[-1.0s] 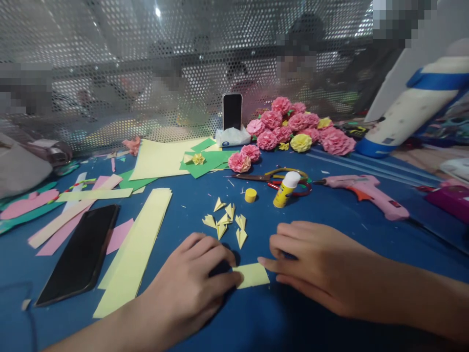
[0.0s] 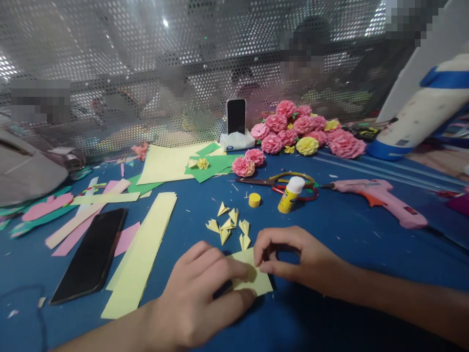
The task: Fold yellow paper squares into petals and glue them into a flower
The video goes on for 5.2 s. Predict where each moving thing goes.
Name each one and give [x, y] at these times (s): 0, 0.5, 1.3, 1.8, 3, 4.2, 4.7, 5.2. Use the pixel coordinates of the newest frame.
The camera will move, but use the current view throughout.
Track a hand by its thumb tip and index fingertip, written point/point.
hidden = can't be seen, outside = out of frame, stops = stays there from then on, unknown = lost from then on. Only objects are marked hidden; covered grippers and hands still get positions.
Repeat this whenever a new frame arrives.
small yellow paper square: [254, 273] [255, 296] [254, 306] [255, 306] [255, 295] [254, 297] [253, 291] [249, 275]
left hand: [252, 281]/[250, 278] [240, 277]/[243, 267] [238, 289]/[249, 297] [230, 296]/[238, 301] [239, 283]/[247, 288] [246, 307]/[255, 302] [230, 311]/[240, 305] [243, 311]/[250, 285]
right hand: [258, 267]/[257, 267] [259, 283]/[249, 261] [265, 299]/[264, 294] [282, 298]/[304, 304] [261, 273]/[253, 282] [272, 304]/[257, 294] [276, 275]/[301, 284] [260, 270]/[271, 277]

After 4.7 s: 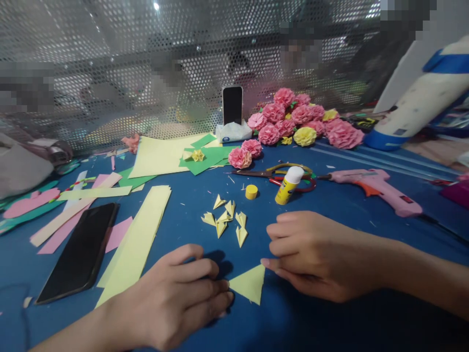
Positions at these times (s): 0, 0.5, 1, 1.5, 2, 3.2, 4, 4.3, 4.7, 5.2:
small yellow paper square: [251, 284] [246, 268] [247, 270] [246, 273] [250, 275] [246, 259] [246, 261] [248, 263] stops
left hand: [226, 305]/[237, 298] [240, 306]/[247, 278] [251, 320]/[244, 283] [253, 337]/[246, 298] [252, 329]/[248, 288] [236, 291]/[245, 276] [248, 312]/[248, 273] [248, 310]/[248, 275] [243, 306]/[248, 288] [239, 298]/[248, 273]
right hand: [273, 267]/[298, 275] [257, 262]/[268, 269] [252, 277]/[260, 269] [253, 286]/[248, 270] [258, 286]/[252, 271] [258, 256]/[249, 250] [254, 265]/[251, 250] [253, 276]/[253, 260] [257, 276]/[255, 270] [253, 268]/[248, 255]

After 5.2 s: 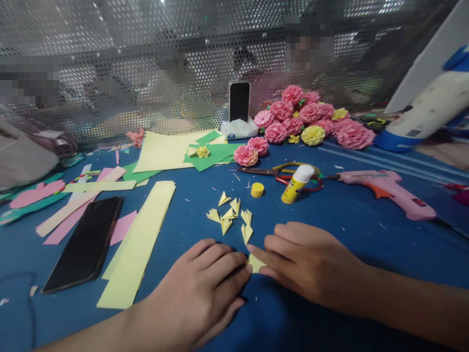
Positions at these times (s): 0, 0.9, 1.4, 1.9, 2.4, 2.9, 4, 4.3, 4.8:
left hand: [246, 297]/[255, 272] [245, 299]/[254, 275] [242, 295]/[253, 280] [242, 321]/[252, 292] [262, 347]/[272, 325] [251, 298]/[258, 280] [244, 284]/[258, 274] [243, 287]/[259, 276] [244, 300]/[260, 277]
right hand: [261, 267]/[254, 253] [264, 273]/[256, 271] [270, 271]/[254, 264] [281, 278]/[283, 283] [268, 262]/[261, 262] [266, 261]/[261, 262] [263, 262]/[265, 266] [265, 261]/[266, 268] [266, 264]/[267, 271]

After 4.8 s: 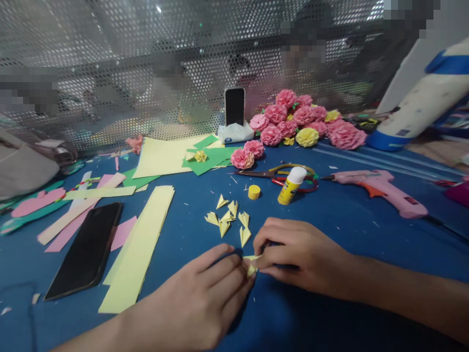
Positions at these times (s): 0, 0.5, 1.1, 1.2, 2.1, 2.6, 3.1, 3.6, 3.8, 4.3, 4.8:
small yellow paper square: [252, 265] [250, 265] [251, 265] [252, 264] [253, 265] [255, 269] [267, 279] [269, 280] [269, 282] [268, 281] [268, 278]
left hand: [241, 300]/[257, 277] [246, 319]/[261, 297] [245, 313]/[259, 299] [244, 315]/[259, 300] [235, 307]/[261, 302] [240, 304]/[268, 305] [255, 326]/[269, 305] [257, 319]/[269, 293] [253, 312]/[266, 290] [245, 304]/[264, 288] [247, 321]/[268, 300]
right hand: [263, 264]/[264, 271] [267, 276]/[255, 270] [266, 285]/[270, 289] [271, 289]/[284, 299] [265, 261]/[267, 261] [264, 258]/[263, 260] [265, 261]/[266, 265] [264, 269]/[267, 269] [263, 273]/[268, 273] [270, 270]/[273, 277] [286, 282]/[278, 281]

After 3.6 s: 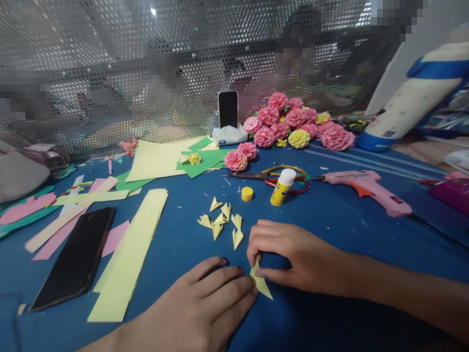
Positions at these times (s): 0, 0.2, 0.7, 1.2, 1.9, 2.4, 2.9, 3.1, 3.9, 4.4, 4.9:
small yellow paper square: [260, 282] [260, 284] [259, 282] [259, 279] [253, 273] [254, 274] [255, 277] [254, 275] stops
left hand: [247, 321]/[260, 294] [243, 314]/[257, 291] [235, 307]/[255, 289] [237, 323]/[259, 301] [242, 322]/[261, 301] [230, 304]/[255, 284] [231, 305]/[256, 285] [232, 306]/[257, 284] [240, 308]/[260, 284] [239, 306]/[260, 284] [245, 271]/[253, 267]
right hand: [255, 270]/[258, 270] [254, 275]/[259, 275] [260, 271]/[264, 278] [277, 282]/[269, 282] [265, 275]/[271, 278] [255, 271]/[257, 272] [252, 271]/[258, 272] [250, 268]/[258, 271] [257, 266]/[257, 266] [268, 271]/[272, 275] [258, 271]/[259, 264]

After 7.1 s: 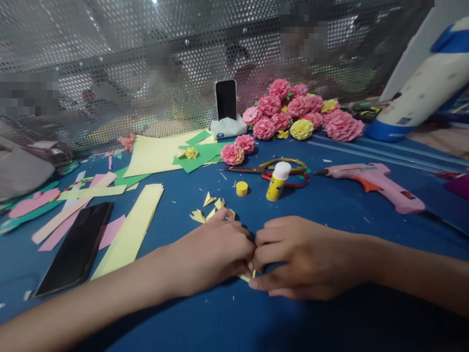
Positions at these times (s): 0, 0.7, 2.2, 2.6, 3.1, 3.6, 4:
left hand: [252, 269]/[242, 276] [254, 257]/[245, 264] [231, 322]/[241, 277] [234, 323]/[244, 275] [229, 307]/[243, 274] [238, 317]/[248, 277] [239, 317]/[248, 282]

